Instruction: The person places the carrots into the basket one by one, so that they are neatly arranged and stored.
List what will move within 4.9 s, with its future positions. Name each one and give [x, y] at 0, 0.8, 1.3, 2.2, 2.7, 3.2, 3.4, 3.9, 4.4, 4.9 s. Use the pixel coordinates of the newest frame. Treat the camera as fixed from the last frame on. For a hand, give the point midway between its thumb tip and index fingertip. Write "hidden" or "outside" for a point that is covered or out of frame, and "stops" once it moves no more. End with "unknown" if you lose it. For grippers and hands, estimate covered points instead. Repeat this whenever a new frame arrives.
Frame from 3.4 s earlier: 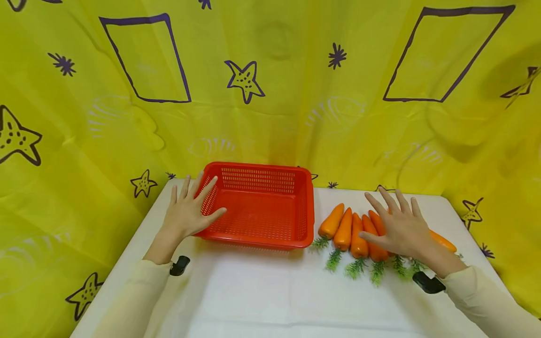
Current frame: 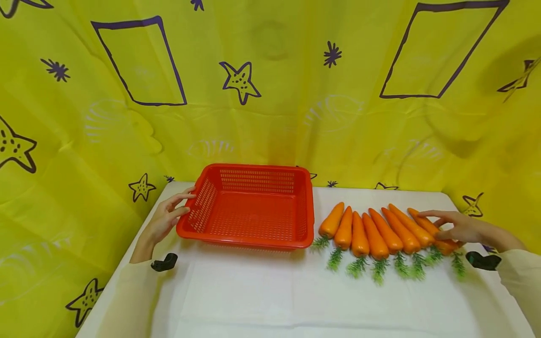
orange carrot with green leaves: [433, 231] [433, 199] [416, 193] [335, 176] [279, 182] [240, 197] [234, 200] [223, 207] [215, 209] [215, 209]
right hand: [428, 227] [433, 192] [416, 186] [333, 169] [276, 175] [238, 188] [231, 193] [221, 201] [216, 203] [216, 203]

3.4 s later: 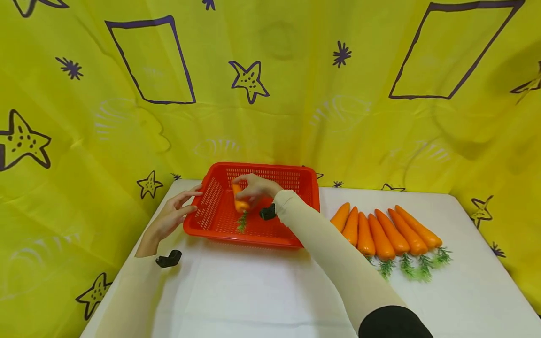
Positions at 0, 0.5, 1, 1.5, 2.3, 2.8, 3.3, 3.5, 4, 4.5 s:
orange carrot with green leaves: [240, 198] [230, 206] [222, 208] stops
right hand: [237, 191] [227, 199] [222, 202] [222, 202] [243, 197] [290, 194] [355, 190] [377, 190] [403, 194] [415, 204]

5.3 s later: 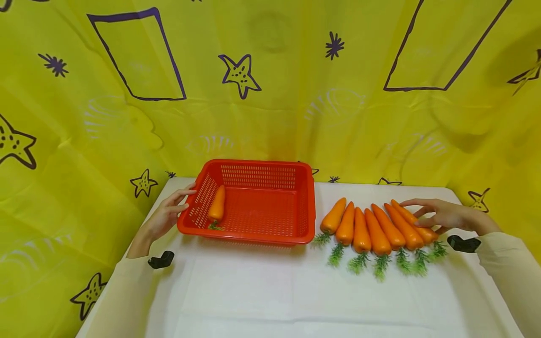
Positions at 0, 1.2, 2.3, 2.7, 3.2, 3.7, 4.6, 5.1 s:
orange carrot with green leaves: [414, 223] [418, 221] [421, 194] [400, 185] [346, 169] [295, 169] [240, 193] [234, 201]
right hand: [413, 216] [412, 216] [417, 186] [397, 177] [344, 163] [290, 161] [236, 185] [231, 194]

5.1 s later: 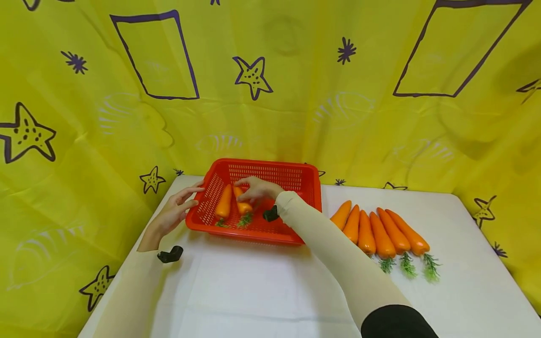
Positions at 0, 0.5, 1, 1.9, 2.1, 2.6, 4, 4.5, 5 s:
right hand: [239, 193] [235, 196] [234, 197] [238, 198] [241, 198] [254, 194] [354, 193] [388, 197] [405, 207]

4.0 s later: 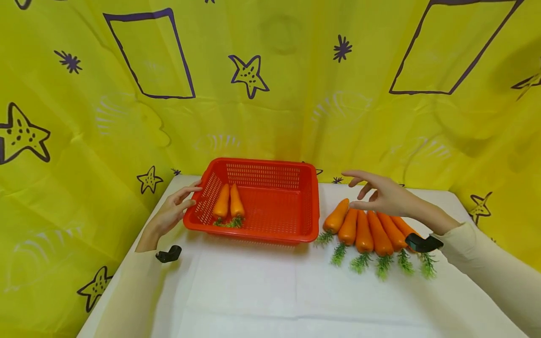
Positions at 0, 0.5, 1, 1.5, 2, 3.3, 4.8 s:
orange carrot with green leaves: [406, 230] [406, 230] [406, 230] [405, 227] [405, 227] [415, 212] [339, 177]
right hand: [351, 191] [385, 195] [402, 205] [405, 221] [403, 221] [410, 204] [336, 168]

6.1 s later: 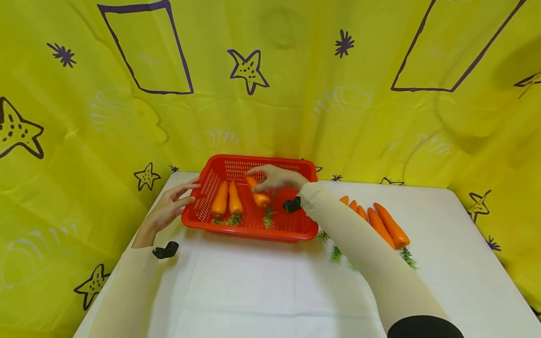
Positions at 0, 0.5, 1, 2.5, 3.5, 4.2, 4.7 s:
orange carrot with green leaves: [258, 192] [249, 200] stops
right hand: [253, 183] [245, 192] [241, 194] [246, 191] [342, 171] [391, 188] [392, 212]

